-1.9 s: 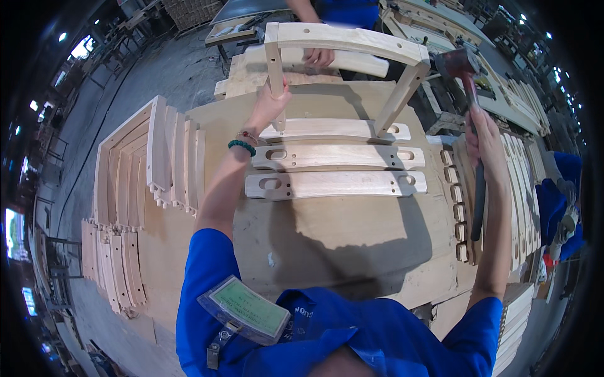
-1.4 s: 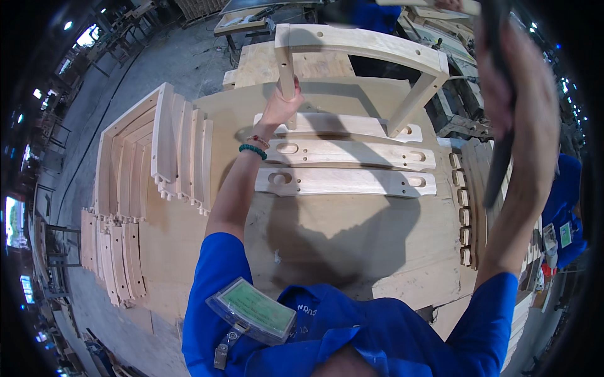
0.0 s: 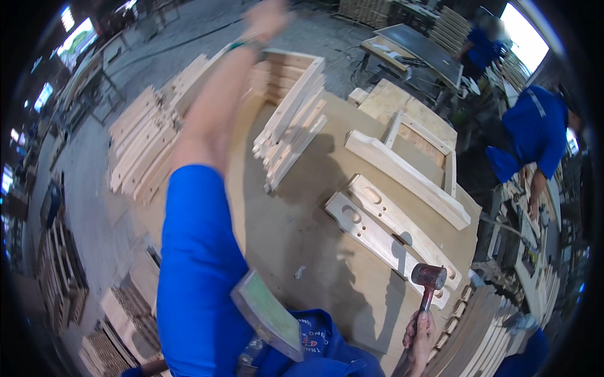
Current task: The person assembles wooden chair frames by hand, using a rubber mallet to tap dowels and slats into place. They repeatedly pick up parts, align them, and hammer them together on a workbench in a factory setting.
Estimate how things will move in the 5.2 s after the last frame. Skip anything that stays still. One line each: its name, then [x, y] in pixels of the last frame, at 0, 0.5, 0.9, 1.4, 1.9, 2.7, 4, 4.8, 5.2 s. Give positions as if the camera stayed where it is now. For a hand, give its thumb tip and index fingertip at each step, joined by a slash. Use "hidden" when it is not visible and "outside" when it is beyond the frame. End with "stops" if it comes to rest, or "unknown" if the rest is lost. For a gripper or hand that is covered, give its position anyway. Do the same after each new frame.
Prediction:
red rubber mallet: [427, 297] [429, 310] [440, 349] [441, 366] [522, 297] [481, 306] [451, 321] [439, 320] [446, 357]
U-shaped wooden frame: [281, 55] [294, 15] [508, 161] [502, 194] [495, 191] [471, 178] [433, 106] [432, 131] [432, 131]
slotted wooden slat: [406, 229] [406, 229] [406, 229] [406, 229] [406, 229] [406, 229] [406, 173] [419, 182] [419, 182]
U-shaped wooden frame: hidden [278, 68] [278, 68] [278, 68] [278, 68] [278, 68] [278, 68] [290, 50] [495, 179]
left hand: [293, 18]/[283, 9] [208, 54]/[207, 55] [407, 150]/[407, 142] [430, 180]/[431, 178] [426, 188]/[426, 179] [394, 174]/[396, 174] [403, 96]/[397, 90] [214, 74]/[210, 74] [373, 170]/[373, 154]
right hand: [426, 312]/[415, 319] [424, 324]/[413, 330] [433, 359]/[419, 362] [433, 375]/[420, 375] [515, 307]/[501, 314] [478, 327]/[461, 335] [446, 332]/[433, 337] [433, 333]/[421, 339] [439, 368]/[422, 369]

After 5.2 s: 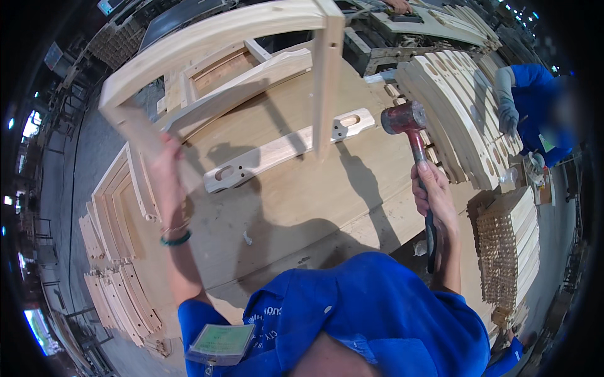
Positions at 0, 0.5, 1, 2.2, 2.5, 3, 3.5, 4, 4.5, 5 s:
red rubber mallet: [416, 146] [449, 163] [418, 58] [290, 43] [504, 18] [405, 157] [372, 168] [365, 158] [370, 161] [370, 161]
U-shaped wooden frame: [212, 33] [280, 32] [275, 46] [260, 68] [258, 72] [192, 21] [210, 51] stops
slotted wooden slat: [288, 148] [288, 148] [288, 148] [288, 148] [288, 148] [263, 113] [235, 82] stops
left hand: [174, 141]/[169, 133] [227, 113]/[224, 110] [232, 126]/[227, 122] [230, 146]/[223, 140] [222, 148]/[217, 143] [179, 92]/[176, 95] [214, 73]/[203, 56] [230, 97]/[227, 85] [266, 124]/[256, 93] [436, 151]/[431, 147]
right hand: [423, 161]/[415, 179] [454, 177]/[443, 192] [427, 76]/[422, 94] [294, 65]/[333, 84] [508, 15]/[477, 25] [412, 169]/[408, 186] [376, 181]/[384, 187] [364, 165]/[372, 163] [441, 161]/[446, 154] [484, 171]/[493, 162]

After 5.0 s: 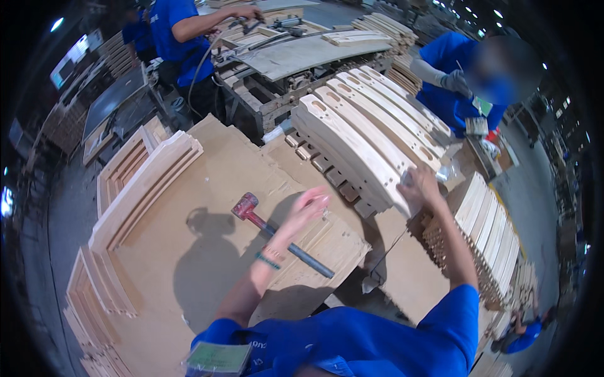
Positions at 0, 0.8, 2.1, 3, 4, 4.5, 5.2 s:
red rubber mallet: [267, 227] [267, 227] [267, 227] [267, 227] [270, 216] [323, 202] [285, 283]
slotted wooden slat: [366, 130] [199, 231] [165, 221] stops
slotted wooden slat: [357, 149] [228, 255] [180, 237] stops
slotted wooden slat: hidden hidden [366, 135] [317, 211] [197, 294] [196, 258] [196, 258]
left hand: [324, 198]/[325, 191] [200, 266]/[206, 244] [211, 269]/[222, 254] [324, 179]/[339, 185] [187, 296]/[186, 292] [206, 277]/[219, 276] [84, 317]/[84, 327]
right hand: [402, 184]/[410, 169] [270, 231]/[251, 207] [417, 166]/[435, 151] [332, 276]/[305, 267] [292, 230]/[288, 221] [339, 233]/[332, 224] [288, 293]/[292, 291]

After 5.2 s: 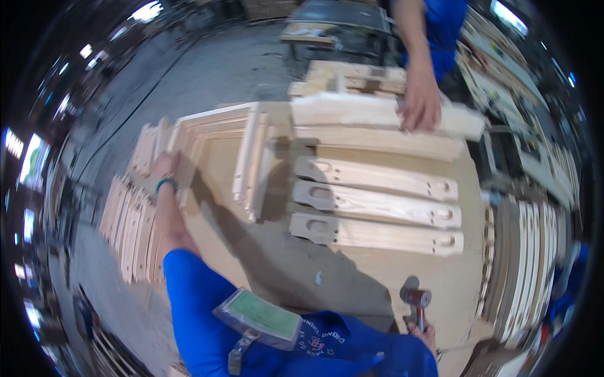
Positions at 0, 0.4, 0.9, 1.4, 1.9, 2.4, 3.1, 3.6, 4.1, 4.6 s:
red rubber mallet: [419, 316] [417, 313] [425, 310] [440, 300] hidden [540, 203] [454, 206] [397, 173] [417, 195] [335, 98]
U-shaped wooden frame: [215, 113] [195, 49] [428, 74] [425, 96] [426, 99] [407, 90] [384, 92] [385, 90] [386, 86] [375, 70]
left hand: [174, 151]/[161, 156] [171, 141]/[175, 139] [357, 119]/[354, 112] [352, 127]/[351, 124] [354, 130]/[352, 125] [342, 136]/[340, 132] [318, 137]/[319, 135] [320, 137]/[319, 135] [316, 136]/[317, 134] [314, 142]/[314, 134]
right hand: [410, 323]/[409, 323] [408, 320]/[407, 319] [423, 318]/[416, 315] [441, 310]/[434, 313] [583, 217]/[576, 204] [538, 216]/[527, 214] [460, 224]/[451, 224] [399, 172]/[399, 181] [426, 205]/[422, 207] [350, 119]/[366, 110]

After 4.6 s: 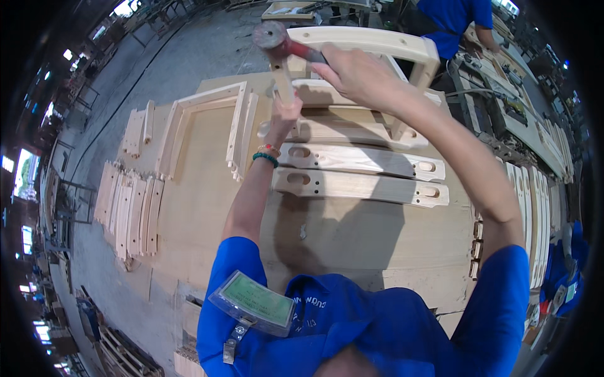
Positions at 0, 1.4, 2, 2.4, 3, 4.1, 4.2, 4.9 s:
red rubber mallet: [311, 55] [422, 233] [434, 245] [456, 271] [584, 191] [367, 113] [429, 78] [470, 219]
slotted wooden slat: [359, 160] [359, 160] [359, 160] [359, 160] [359, 160] [359, 160] [359, 160] [377, 150]
U-shaped wooden frame: [210, 93] [213, 96] [221, 31] [393, 52] [402, 73] [361, 103] [375, 96] [391, 28]
left hand: [302, 103]/[302, 97] [185, 122]/[173, 127] [193, 130]/[195, 123] [329, 105]/[326, 100] [333, 114]/[330, 110] [331, 131]/[328, 128] [331, 132]/[328, 127] [330, 84]/[325, 83]
right hand: [319, 65]/[336, 60] [425, 242]/[418, 251] [434, 256]/[426, 263] [454, 281]/[444, 286] [566, 201]/[557, 189] [387, 112]/[394, 122] [457, 98]/[447, 122] [470, 234]/[459, 242]

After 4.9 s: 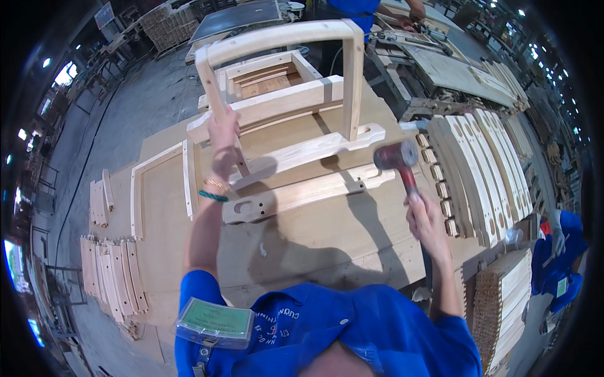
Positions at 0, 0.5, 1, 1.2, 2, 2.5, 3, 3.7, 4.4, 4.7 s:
red rubber mallet: [409, 181] [400, 202] [393, 211] [384, 207] [428, 225] [446, 233] [461, 134] [411, 157] [282, 159] [345, 225]
slotted wooden slat: [304, 153] [280, 101] [269, 115] [269, 115] hidden hidden hidden hidden hidden hidden
slotted wooden slat: [307, 192] [307, 192] [307, 192] [307, 192] [307, 192] [307, 192] [307, 192] [307, 192] [307, 192] [306, 176]
U-shaped wooden frame: [278, 35] [249, 46] [255, 58] stops
U-shaped wooden frame: [159, 156] [159, 156] [162, 159] [158, 163] [213, 90] [303, 92] [319, 108] [289, 99] [315, 95] [299, 83]
left hand: [235, 111]/[231, 112] [220, 61]/[217, 69] [139, 190]/[132, 194] [136, 204]/[132, 206] [201, 198]/[191, 188] [246, 164]/[241, 157] [257, 168]/[253, 164] [254, 156]/[247, 149] [259, 159]/[247, 152] [252, 152]/[244, 148]
right hand: [413, 195]/[407, 206] [406, 211]/[399, 221] [398, 217]/[394, 228] [388, 214]/[385, 224] [428, 236]/[420, 244] [448, 244]/[438, 251] [490, 142]/[476, 147] [434, 175]/[430, 194] [300, 179]/[320, 178] [354, 236]/[357, 229]

